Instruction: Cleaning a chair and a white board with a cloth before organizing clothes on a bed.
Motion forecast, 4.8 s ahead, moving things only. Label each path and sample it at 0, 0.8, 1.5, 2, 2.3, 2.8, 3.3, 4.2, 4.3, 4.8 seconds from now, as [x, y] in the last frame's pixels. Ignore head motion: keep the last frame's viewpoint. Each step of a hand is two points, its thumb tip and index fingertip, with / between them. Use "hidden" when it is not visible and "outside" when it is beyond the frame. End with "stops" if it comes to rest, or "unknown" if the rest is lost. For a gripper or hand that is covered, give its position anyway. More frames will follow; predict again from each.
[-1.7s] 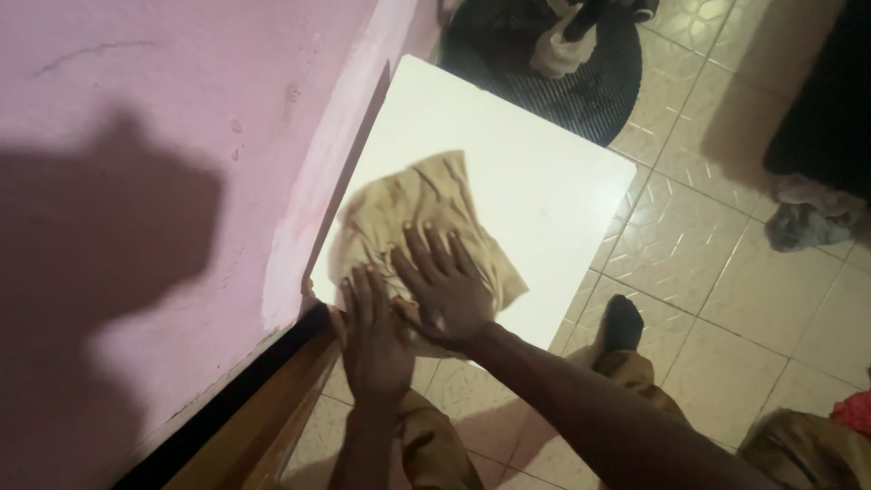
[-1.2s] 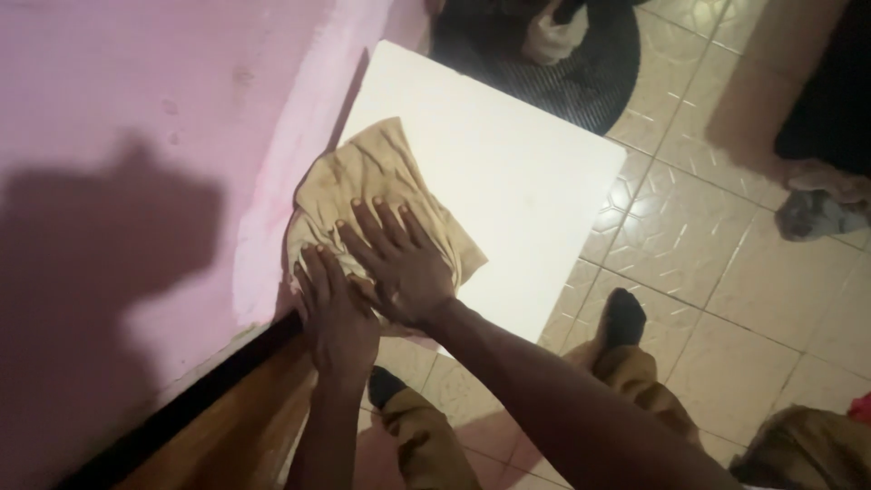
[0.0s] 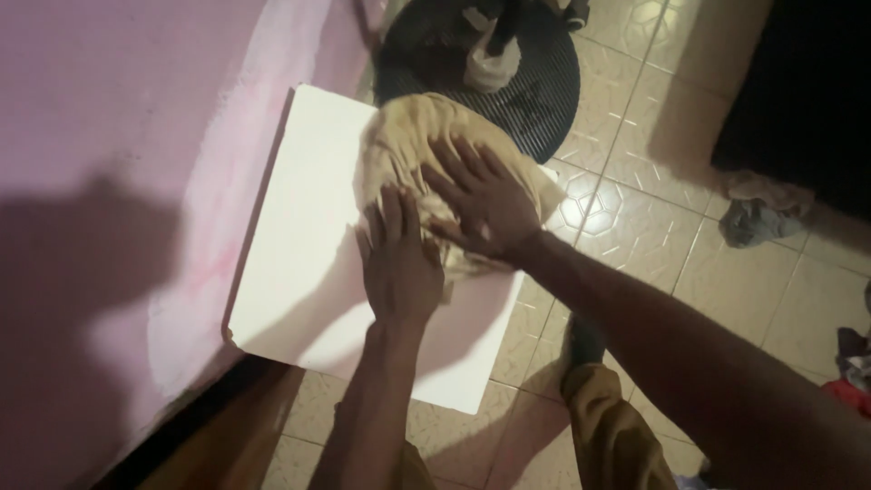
beige cleaning cloth: [449, 180] [425, 339] [479, 252] [467, 320] [488, 353] [446, 484] [335, 310] [307, 336] [286, 319] [239, 206]
left hand: [430, 241]/[403, 193] [404, 424]/[388, 379] [458, 333]/[444, 279] [494, 377]/[462, 325] [506, 369]/[478, 323] [442, 466]/[432, 457] [339, 348]/[298, 301] [312, 376]/[279, 346] [298, 354]/[256, 327] [264, 224]/[207, 197]
right hand: [427, 227]/[427, 163] [411, 414]/[413, 356] [462, 307]/[488, 247] [485, 341]/[476, 321] [500, 347]/[498, 314] [441, 458]/[448, 446] [351, 308]/[356, 268] [279, 383]/[272, 324] [265, 369]/[252, 310] [234, 262]/[198, 192]

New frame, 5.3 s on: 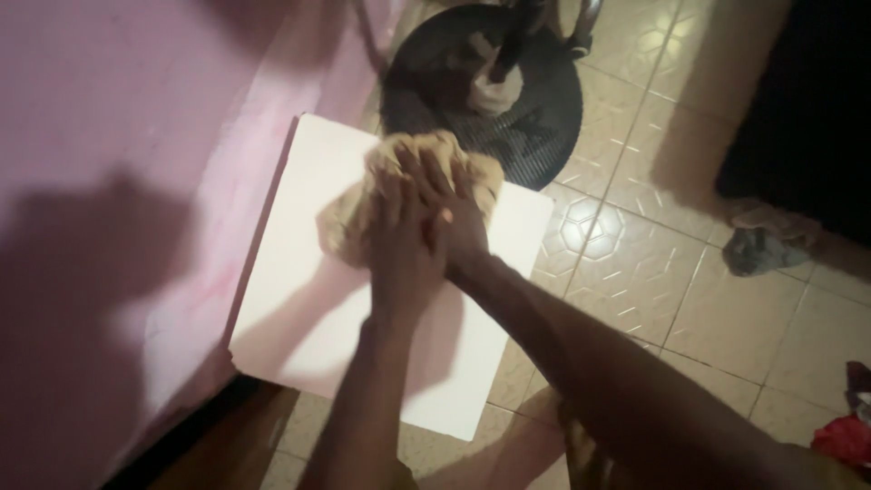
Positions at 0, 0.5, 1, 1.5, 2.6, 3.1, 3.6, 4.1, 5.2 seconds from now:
beige cleaning cloth: [415, 188] [492, 304] [429, 197] [369, 196] [501, 368] [437, 200] [313, 264] [388, 371] [432, 176]
left hand: [445, 211]/[403, 171] [521, 342]/[488, 292] [457, 222]/[424, 179] [387, 214]/[344, 187] [552, 407]/[509, 355] [464, 216]/[430, 181] [322, 288]/[293, 259] [398, 422]/[362, 390] [454, 186]/[434, 156]
right hand: [388, 224]/[389, 164] [455, 333]/[470, 276] [404, 222]/[412, 169] [343, 244]/[332, 178] [489, 397]/[488, 346] [416, 224]/[417, 171] [288, 301]/[270, 244] [360, 434]/[331, 380] [399, 203]/[413, 138]

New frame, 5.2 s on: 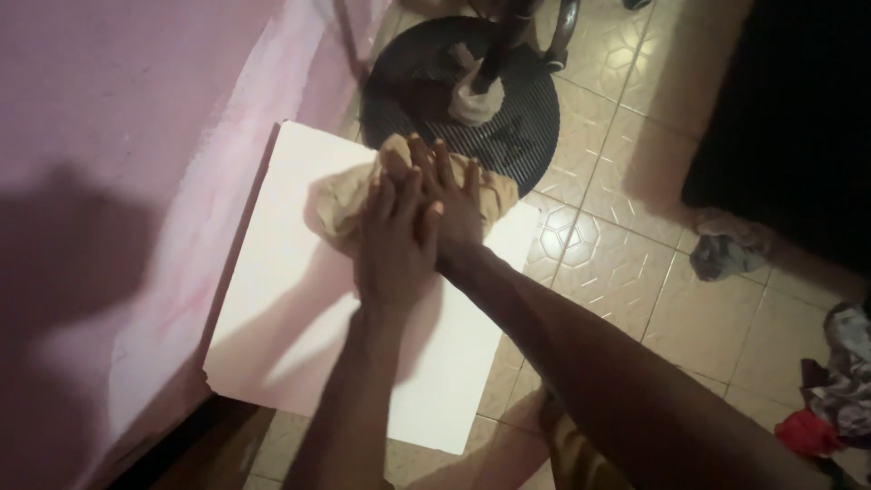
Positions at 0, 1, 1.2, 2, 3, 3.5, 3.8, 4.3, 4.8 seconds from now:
beige cleaning cloth: [411, 193] [429, 285] [438, 283] [458, 482] [330, 172] [458, 332] [459, 381] [494, 392] [647, 419]
left hand: [435, 207]/[413, 172] [448, 327]/[411, 291] [459, 323]/[423, 279] outside/[455, 487] [342, 207]/[311, 174] [479, 365]/[453, 319] [525, 414]/[506, 365] [569, 418]/[534, 363] [622, 425]/[593, 394]
right hand: [376, 221]/[391, 151] [384, 351]/[384, 271] [402, 339]/[397, 264] outside/[442, 461] [292, 223]/[274, 159] [419, 354]/[438, 294] [469, 398]/[492, 343] [515, 399]/[525, 357] [685, 435]/[678, 396]

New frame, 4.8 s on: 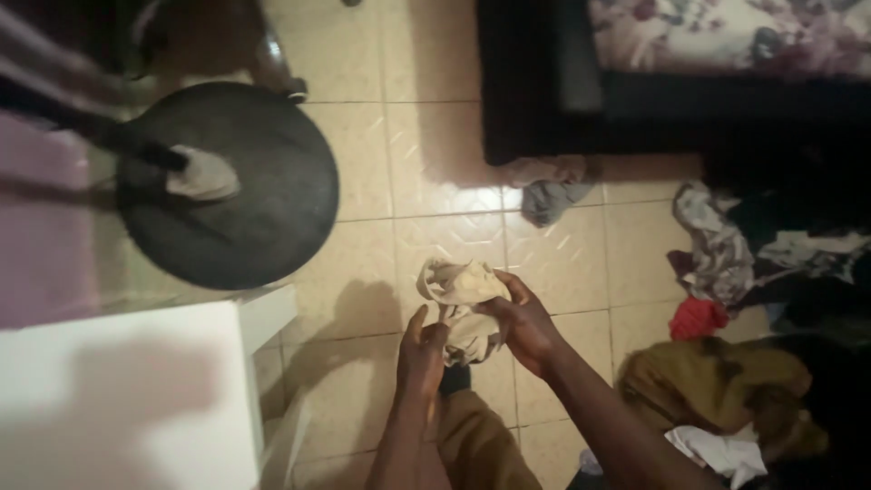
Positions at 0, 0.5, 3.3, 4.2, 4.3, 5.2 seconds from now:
beige cleaning cloth: [463, 308] [497, 262] hidden hidden hidden hidden
small white square table: [116, 415] [116, 415] [783, 436] hidden hidden hidden
left hand: [443, 323]/[425, 307] [472, 312]/[455, 290] [382, 284]/[370, 228] outside outside unknown
right hand: [482, 305]/[481, 274] [536, 282]/[558, 254] [780, 447]/[820, 439] unknown

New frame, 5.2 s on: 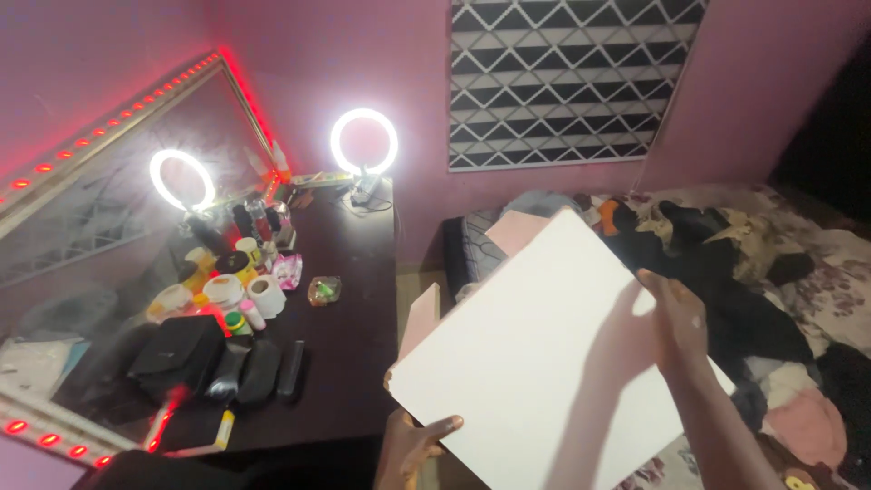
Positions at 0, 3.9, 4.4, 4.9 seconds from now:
small white square table: [558, 370] [411, 260] stops
right hand: [646, 271]/[642, 286] [412, 230]/[417, 233] [423, 230]/[427, 236] [421, 235]/[426, 239]

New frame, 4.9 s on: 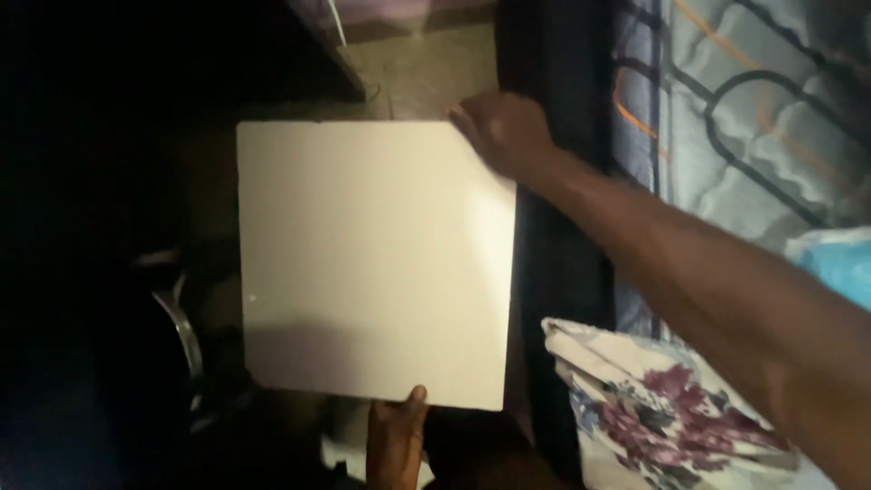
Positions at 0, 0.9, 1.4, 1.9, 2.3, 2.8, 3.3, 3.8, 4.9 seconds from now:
small white square table: [377, 261] [386, 238] [443, 209] [396, 272] [398, 225] [424, 184] [364, 270] [331, 248] [349, 162]
left hand: [424, 387]/[414, 373] [441, 359]/[427, 335] [382, 328]/[375, 317] [275, 337]/[268, 334] [201, 319]/[179, 309] [206, 311]/[196, 302] [237, 320]/[229, 309] [348, 333]/[300, 314] [351, 278]/[315, 265]
right hand: [453, 120]/[468, 131] [454, 203]/[464, 161] [504, 178]/[527, 125] [264, 391]/[228, 350] [154, 392]/[146, 338] [169, 389]/[169, 338] [235, 358]/[240, 311] [448, 272]/[488, 218] [461, 206]/[505, 126]

